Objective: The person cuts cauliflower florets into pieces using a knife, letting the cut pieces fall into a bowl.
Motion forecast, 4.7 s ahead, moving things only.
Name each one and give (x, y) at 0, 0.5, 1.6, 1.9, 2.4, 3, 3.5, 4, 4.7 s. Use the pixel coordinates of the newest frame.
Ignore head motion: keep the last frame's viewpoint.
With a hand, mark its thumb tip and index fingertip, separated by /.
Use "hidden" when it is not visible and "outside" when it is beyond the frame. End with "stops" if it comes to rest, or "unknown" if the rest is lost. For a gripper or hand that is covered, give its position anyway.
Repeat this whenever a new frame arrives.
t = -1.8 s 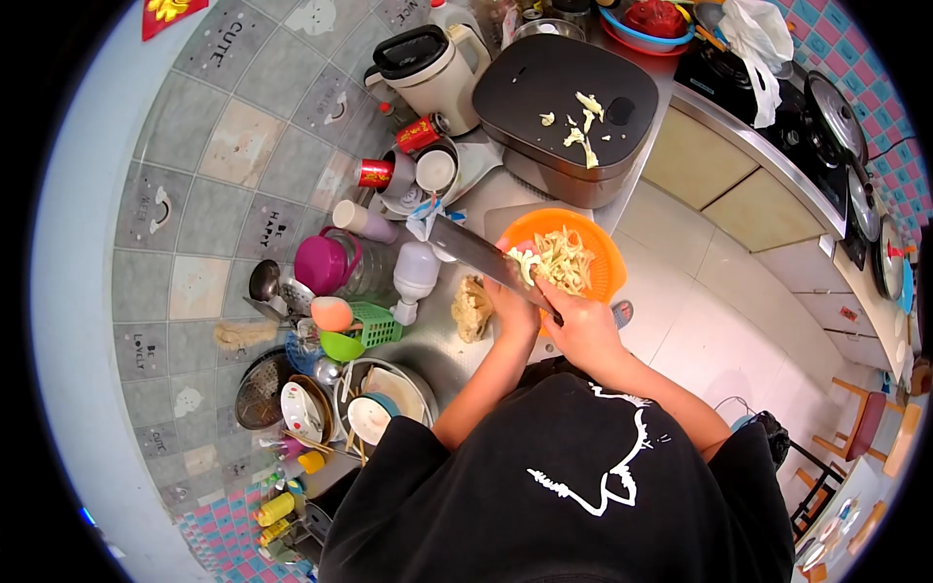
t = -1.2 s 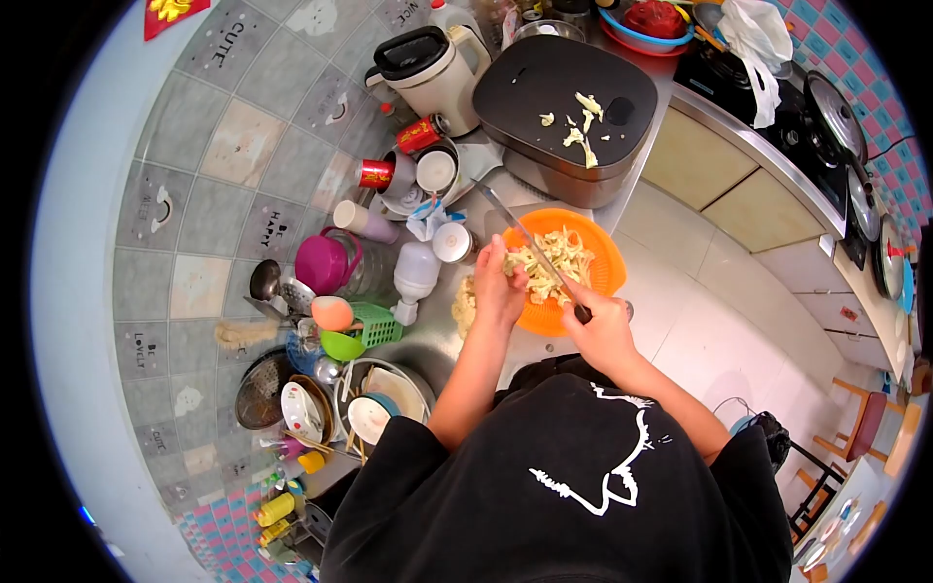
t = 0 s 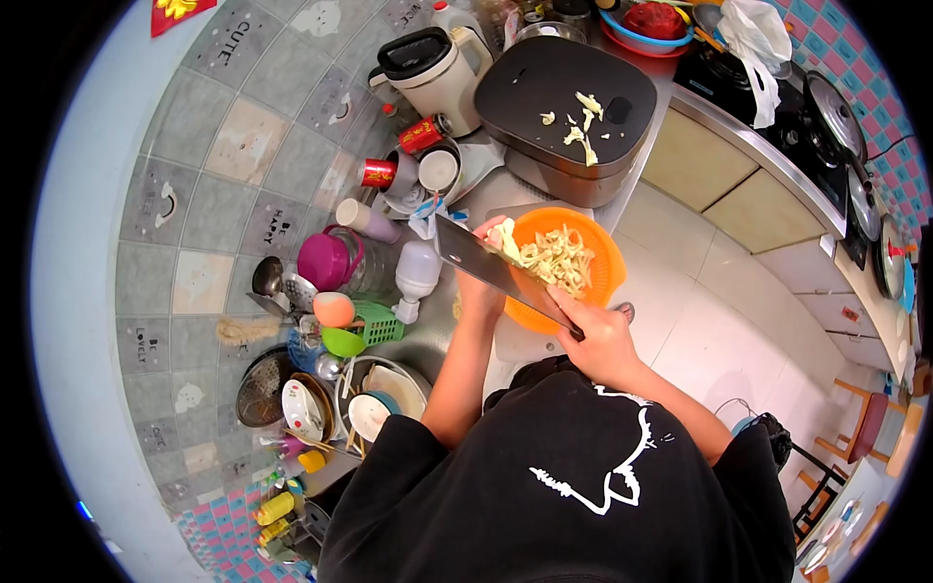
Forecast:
steel cleaver with dark handle: (499, 271) (504, 272) (527, 260) (546, 243) (543, 245) (470, 278) (451, 261) (457, 219) (450, 228)
cauliflower floret: (503, 238) (495, 230) (525, 276) hidden hidden hidden hidden hidden hidden
left hand: (496, 233)/(499, 220) (489, 227)/(493, 217) (513, 253)/(527, 246) (518, 268)/(523, 259) (473, 287)/(466, 277) (444, 310)/(444, 298) (433, 315)/(427, 302) (428, 309)/(427, 300) (480, 274)/(481, 257)
right hand: (563, 331)/(555, 287) (565, 332)/(558, 290) (566, 311)/(556, 282) (579, 299)/(572, 273) (576, 305)/(574, 281) (481, 309)/(477, 273) (457, 301)/(458, 260) (457, 298)/(472, 259) (492, 298)/(487, 247)

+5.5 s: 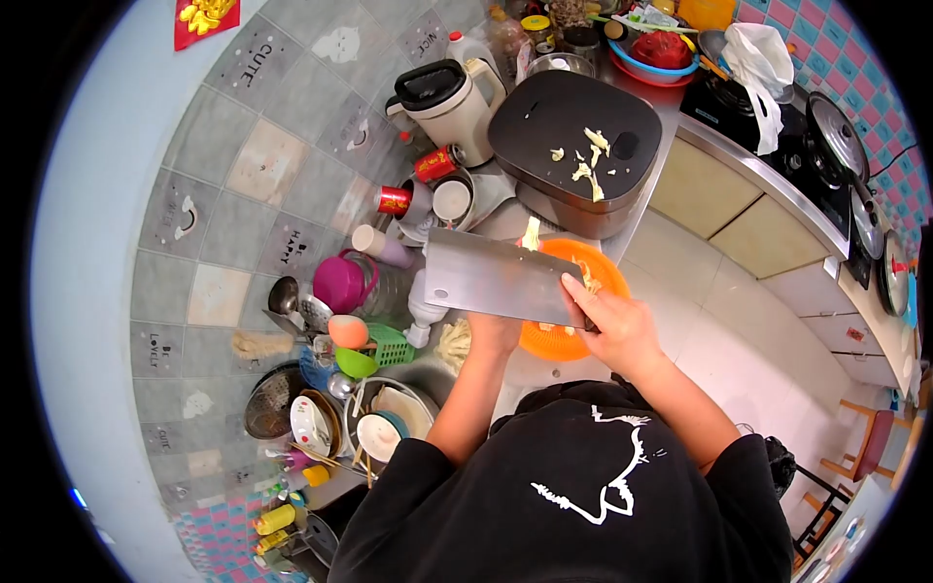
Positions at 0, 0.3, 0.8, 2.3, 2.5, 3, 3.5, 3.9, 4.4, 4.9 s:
steel cleaver with dark handle: (503, 278) (525, 253) (550, 177) (644, 197) (600, 232) (521, 309) (503, 309) (492, 295) (533, 266) (491, 317)
cauliflower floret: (531, 235) (544, 207) (557, 151) (534, 171) (538, 215) (533, 257) (521, 284) (521, 290) (517, 294) (499, 280)
left hand: (500, 266)/(516, 244) (515, 243)/(525, 227) (547, 192)/(534, 172) (509, 156)/(538, 150) (523, 204)/(547, 194) (515, 243)/(537, 242) (524, 278)/(524, 266) (524, 285)/(517, 277) (498, 282)/(516, 276) (477, 269)/(499, 263)
right hand: (577, 315)/(568, 279) (600, 295)/(590, 246) (621, 211)/(607, 172) (672, 274)/(671, 247) (635, 292)/(631, 267) (587, 358)/(584, 323) (565, 367)/(563, 334) (553, 355)/(551, 319) (572, 329)/(574, 297) (559, 369)/(551, 332)

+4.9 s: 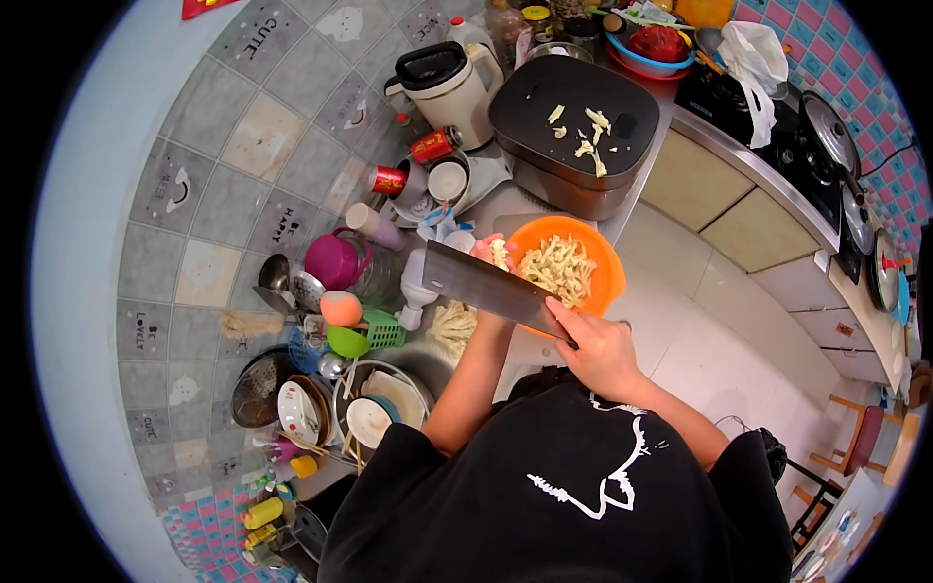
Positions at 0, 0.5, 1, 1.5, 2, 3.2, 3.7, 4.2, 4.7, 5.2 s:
steel cleaver with dark handle: (493, 287) (498, 282) (494, 271) (491, 269) (513, 255) (570, 227) (553, 256) (500, 290) (504, 292) (557, 222)
cauliflower floret: (499, 254) (505, 256) (510, 260) (511, 260) (521, 276) (510, 251) hidden hidden hidden hidden
cauliflower floret: hidden hidden hidden hidden hidden hidden hidden hidden (467, 304) (491, 265)
left hand: (477, 241)/(498, 237) (499, 250)/(505, 239) (510, 261)/(508, 244) (508, 258)/(505, 249) (506, 265)/(515, 256) (516, 254)/(506, 238) (446, 298)/(440, 283) (452, 333)/(447, 321) (463, 320)/(448, 316) (488, 292)/(467, 272)
right hand: (561, 342)/(554, 303) (563, 343)/(556, 304) (553, 332)/(551, 295) (548, 326)/(546, 288) (563, 306)/(561, 277) (575, 295)/(578, 291) (576, 311)/(582, 307) (534, 333)/(542, 333) (535, 338)/(542, 339) (554, 296)/(558, 289)

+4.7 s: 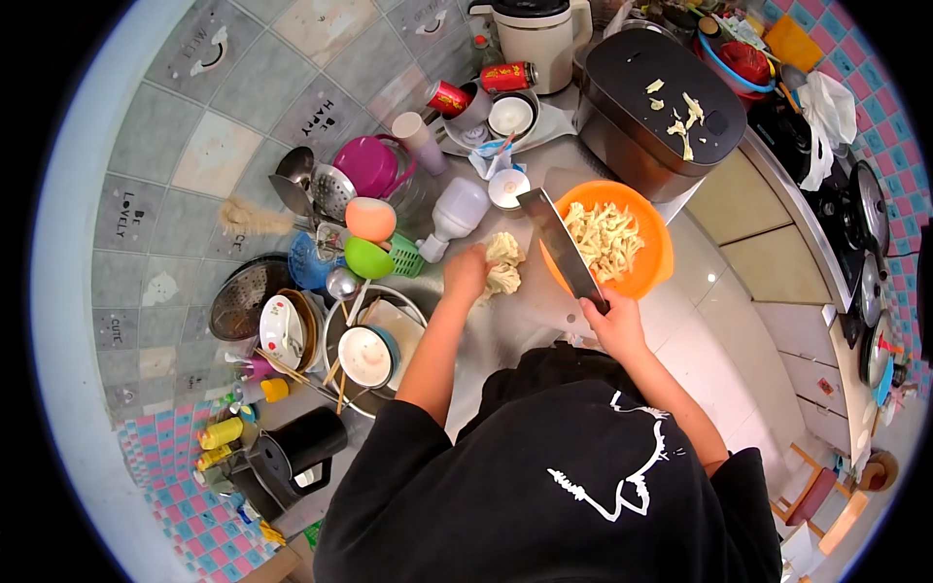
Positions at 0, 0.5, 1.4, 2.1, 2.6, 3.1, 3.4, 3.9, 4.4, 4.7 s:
steel cleaver with dark handle: (561, 245) (653, 190) (758, 169) (715, 161) (609, 217) (577, 257) (575, 246) (569, 229) (562, 233) (557, 238)
cauliflower head: (499, 265) (508, 263) (533, 256) stops
cauliflower floret: (504, 249) (576, 212) (693, 241) (652, 218) (624, 202) (605, 196) (598, 201) (589, 214) (588, 229) (582, 236)
left hand: (496, 265)/(480, 257) (564, 239)/(548, 211) (670, 246)/(674, 227) (632, 203)/(659, 201) (606, 200)/(607, 179) (587, 181)/(593, 178) (583, 190)/(586, 179) (573, 211)/(576, 198) (571, 218)/(577, 213) (563, 223)/(572, 220)
right hand: (584, 302)/(588, 305) (632, 263)/(634, 257) (704, 245)/(718, 230) (674, 235)/(687, 214) (660, 273)/(675, 247) (638, 300)/(643, 271) (632, 298)/(636, 268) (621, 294)/(628, 254) (613, 296)/(617, 258) (607, 292)/(609, 265)

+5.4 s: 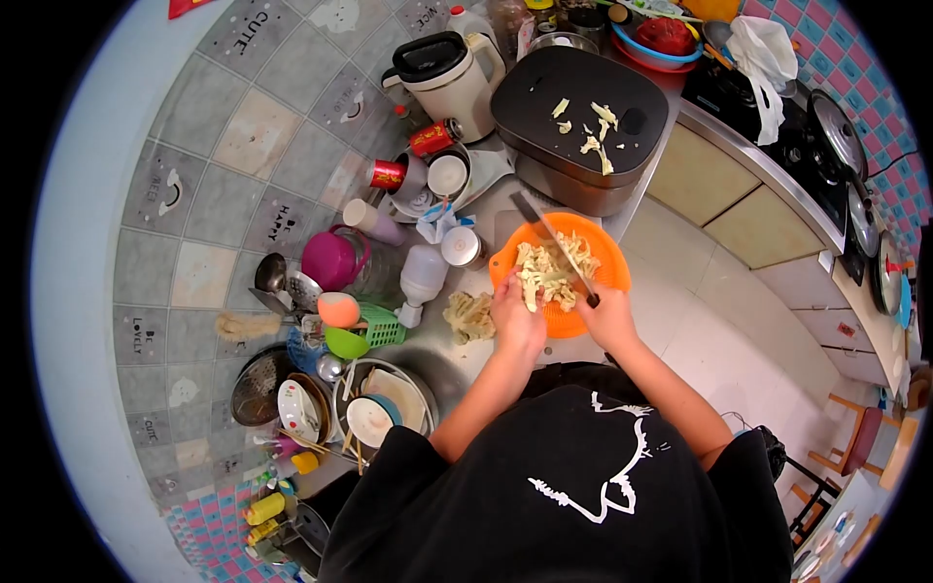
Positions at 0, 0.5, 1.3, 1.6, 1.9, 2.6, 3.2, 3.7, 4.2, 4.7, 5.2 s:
steel cleaver with dark handle: (553, 245) (546, 213) (474, 305) (470, 307) (470, 296) (482, 271) (483, 266) (491, 257) (554, 225) (556, 240) (481, 310)
cauliflower floret: (531, 281) (540, 279) (512, 261) (506, 258) (514, 261) (514, 264) (515, 269) (516, 266) (512, 283) (506, 266) (501, 261)
left hand: (506, 276)/(515, 268) (520, 269)/(527, 260) (502, 244)/(511, 244) (495, 239)/(504, 237) (499, 245)/(507, 241) (496, 250)/(505, 245) (503, 259)/(505, 258) (508, 264)/(509, 257) (496, 259)/(511, 249) (494, 249)/(509, 240) (484, 239)/(501, 236)
right hand: (578, 300)/(579, 283) (555, 288)/(569, 253) (540, 326)/(536, 303) (539, 329)/(533, 303) (538, 323)/(534, 297) (545, 327)/(540, 287) (542, 324)/(540, 288) (545, 316)/(543, 281) (580, 291)/(579, 275) (590, 304)/(583, 274) (558, 344)/(543, 309)

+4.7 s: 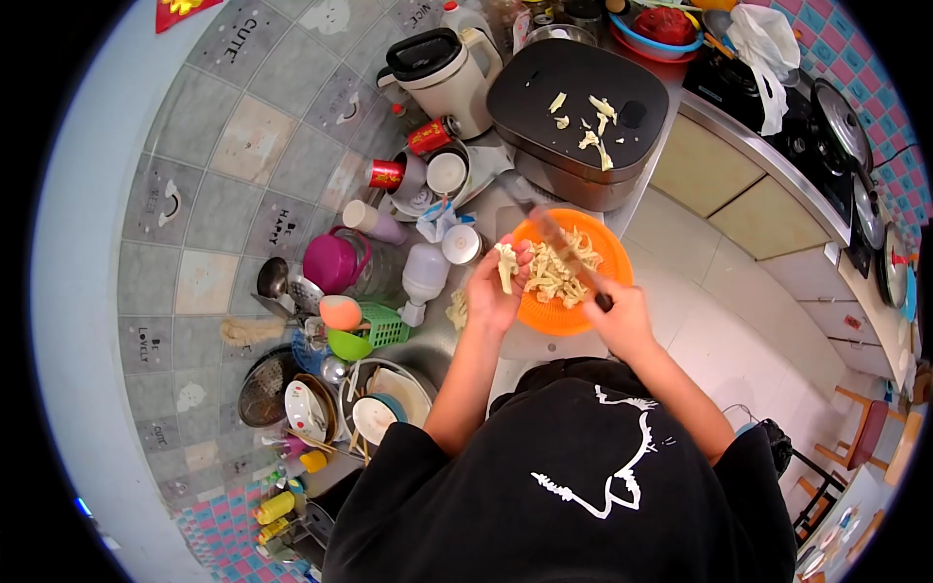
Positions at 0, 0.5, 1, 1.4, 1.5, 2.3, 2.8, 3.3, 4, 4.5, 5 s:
steel cleaver with dark handle: (555, 239) (480, 312) (486, 311) (486, 300) (488, 301) (487, 280) (523, 259) (608, 229) (573, 189) (571, 192) (560, 199)
cauliflower floret: (506, 265) (500, 261) (498, 269) (504, 263) (499, 263) (505, 270) (518, 290) hidden hidden hidden hidden
left hand: (493, 249)/(508, 238) (483, 239)/(500, 235) (485, 239)/(492, 237) (483, 244)/(501, 237) (473, 245)/(498, 236) (484, 258)/(511, 253) (505, 258)/(528, 260) (563, 269)/(564, 254) (561, 261)/(561, 262) (570, 273)/(570, 273) (570, 270)/(568, 275)
right hand: (590, 303)/(583, 273) (558, 345)/(542, 311) (554, 342)/(547, 317) (554, 342)/(546, 310) (555, 344)/(547, 310) (556, 333)/(543, 302) (566, 314)/(555, 288) (626, 286)/(625, 260) (572, 264)/(587, 234) (579, 274)/(589, 236) (581, 274)/(585, 236)

